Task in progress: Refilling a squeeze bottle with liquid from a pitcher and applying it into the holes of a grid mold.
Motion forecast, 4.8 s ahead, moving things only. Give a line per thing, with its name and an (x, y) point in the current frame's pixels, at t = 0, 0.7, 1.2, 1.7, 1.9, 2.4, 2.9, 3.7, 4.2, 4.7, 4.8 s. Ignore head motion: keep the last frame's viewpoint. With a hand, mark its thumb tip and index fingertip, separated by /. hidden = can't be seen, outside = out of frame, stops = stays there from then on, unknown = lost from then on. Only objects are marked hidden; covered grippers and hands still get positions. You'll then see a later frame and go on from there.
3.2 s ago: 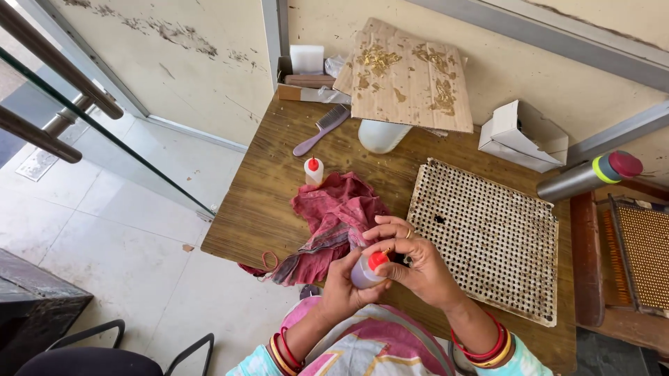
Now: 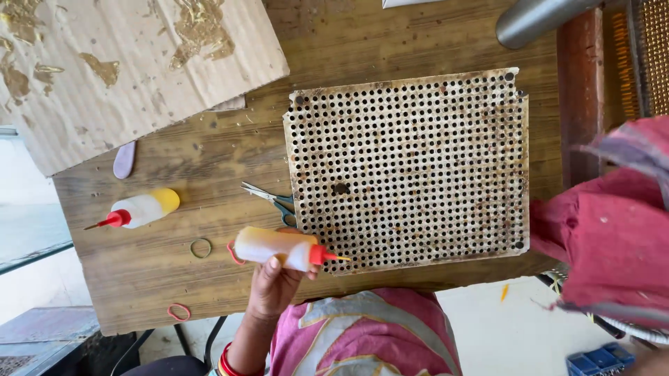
red-capped squeeze bottle full of amber liquid: (284, 249) (296, 226) (295, 221) (294, 225) (294, 226) (293, 233) (295, 233) (292, 242) (296, 244) stops
left hand: (277, 258)/(298, 231) (310, 228)/(295, 214) (308, 223)/(293, 212) (308, 229)/(292, 216) (307, 230)/(293, 218) (306, 237)/(289, 222) (309, 239)/(291, 222) (306, 247)/(288, 229) (310, 249)/(292, 232) stops

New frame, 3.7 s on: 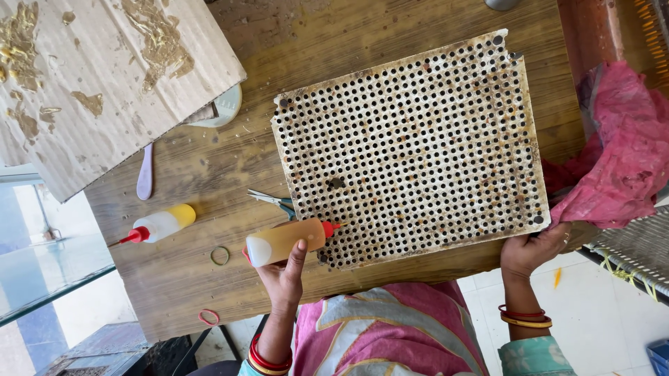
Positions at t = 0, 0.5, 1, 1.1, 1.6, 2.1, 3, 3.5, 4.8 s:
red-capped squeeze bottle full of amber liquid: (290, 240) (295, 242) (298, 246) (298, 245) (297, 246) (301, 246) (304, 247) (306, 247) (310, 248)
left hand: (303, 243)/(286, 228) (308, 245)/(291, 230) (310, 249)/(295, 234) (310, 249)/(294, 234) (311, 250)/(295, 233) (312, 252)/(297, 238) (317, 254)/(303, 233) (319, 256)/(307, 234) (323, 260)/(310, 239)
right hand: (526, 214)/(552, 215) (527, 213)/(553, 215) (528, 213)/(554, 214) (528, 212)/(552, 215) (529, 211)/(552, 214) (530, 210)/(556, 211) (530, 208)/(558, 208) (530, 209)/(564, 208) (530, 209)/(568, 207)

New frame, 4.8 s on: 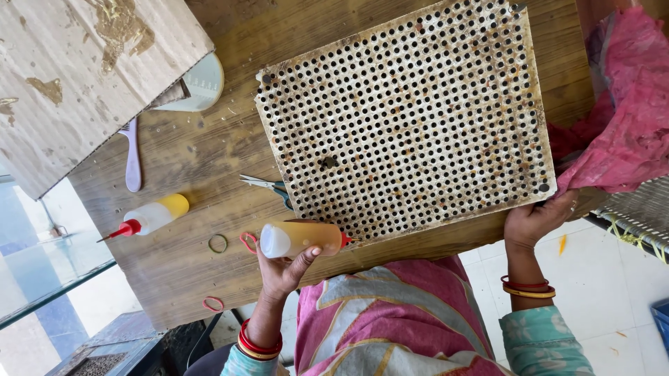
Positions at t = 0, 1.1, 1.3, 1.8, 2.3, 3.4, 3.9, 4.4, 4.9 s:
red-capped squeeze bottle full of amber liquid: (304, 239) (235, 145) (241, 122) (248, 112) (247, 112) (236, 120) (234, 125) (232, 129) (250, 116)
left hand: (317, 251)/(304, 229) (237, 142)/(244, 125) (247, 115)/(243, 110) (252, 99)/(242, 97) (252, 98)/(238, 102) (237, 106)/(225, 105) (234, 112)/(222, 113) (229, 114)/(231, 115) (253, 104)/(251, 105)
right hand: (532, 185)/(572, 181) (537, 185)/(563, 189) (539, 189)/(571, 188) (539, 194)/(561, 199) (539, 192)/(560, 201) (542, 194)/(568, 195) (539, 191)/(558, 200) (541, 194)/(559, 195) (540, 189)/(565, 191)

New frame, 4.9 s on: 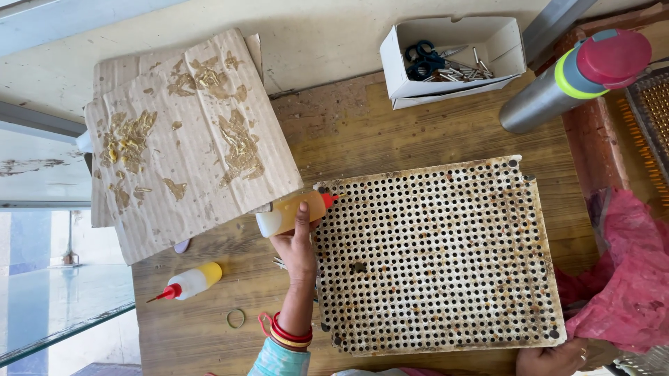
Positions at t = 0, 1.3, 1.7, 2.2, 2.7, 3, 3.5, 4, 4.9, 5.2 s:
red-capped squeeze bottle full of amber liquid: (294, 212) (294, 218) (291, 225) (292, 227) (293, 228) (292, 236) (294, 236) (294, 240) (296, 249) (295, 255)
left hand: (301, 206)/(296, 202) (300, 212)/(296, 207) (298, 219)/(294, 213) (299, 222)/(289, 214) (301, 225)/(293, 217) (300, 232)/(290, 224) (303, 232)/(294, 225) (302, 237)/(295, 230) (304, 245)/(296, 237) (303, 253)/(296, 244)
right hand: (539, 325)/(564, 332) (542, 325)/(579, 330) (542, 321)/(570, 326) (537, 322)/(556, 332) stops

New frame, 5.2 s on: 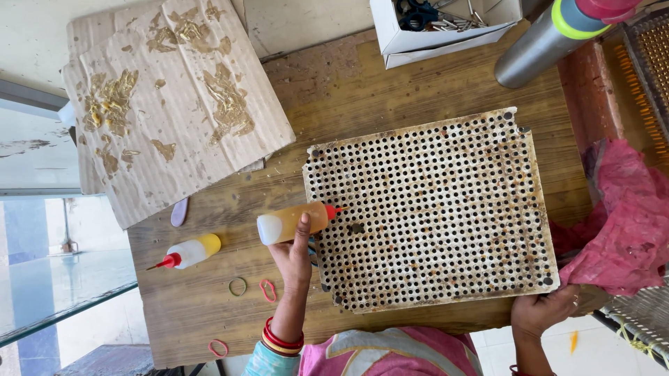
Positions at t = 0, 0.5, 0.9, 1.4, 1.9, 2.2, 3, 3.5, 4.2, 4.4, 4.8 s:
red-capped squeeze bottle full of amber liquid: (296, 221) (296, 223) (296, 228) (298, 234) (298, 236) (298, 251) (297, 260) (299, 261) (300, 268) (302, 269) (300, 275)
left hand: (304, 218)/(296, 211) (304, 220)/(295, 212) (305, 225)/(295, 218) (305, 231)/(299, 224) (306, 232)/(299, 225) (306, 248)/(300, 242) (307, 258)/(301, 250) (307, 260)/(299, 251) (308, 268)/(303, 259) stops

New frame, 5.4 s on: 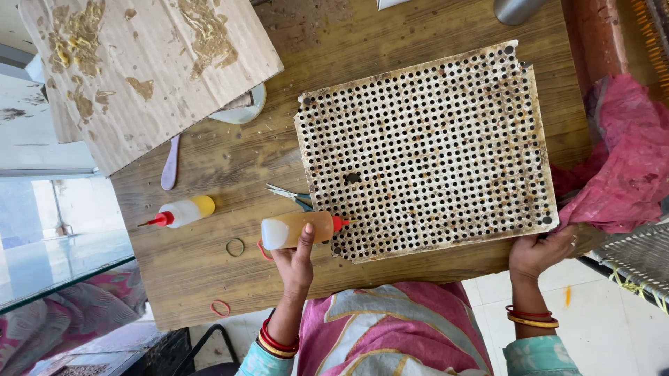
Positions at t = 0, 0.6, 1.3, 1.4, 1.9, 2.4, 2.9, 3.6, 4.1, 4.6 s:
red-capped squeeze bottle full of amber liquid: (300, 230) (301, 232) (304, 233) (303, 234) (306, 235) (309, 239) stops
left hand: (308, 227)/(302, 219) (312, 230)/(302, 221) (315, 232)/(306, 223) (314, 233)/(304, 223) (315, 235)/(309, 225) (319, 241)/(311, 230) (320, 241)/(312, 229) (324, 245)/(314, 233) (326, 250)/(317, 234) (321, 241)/(313, 228)

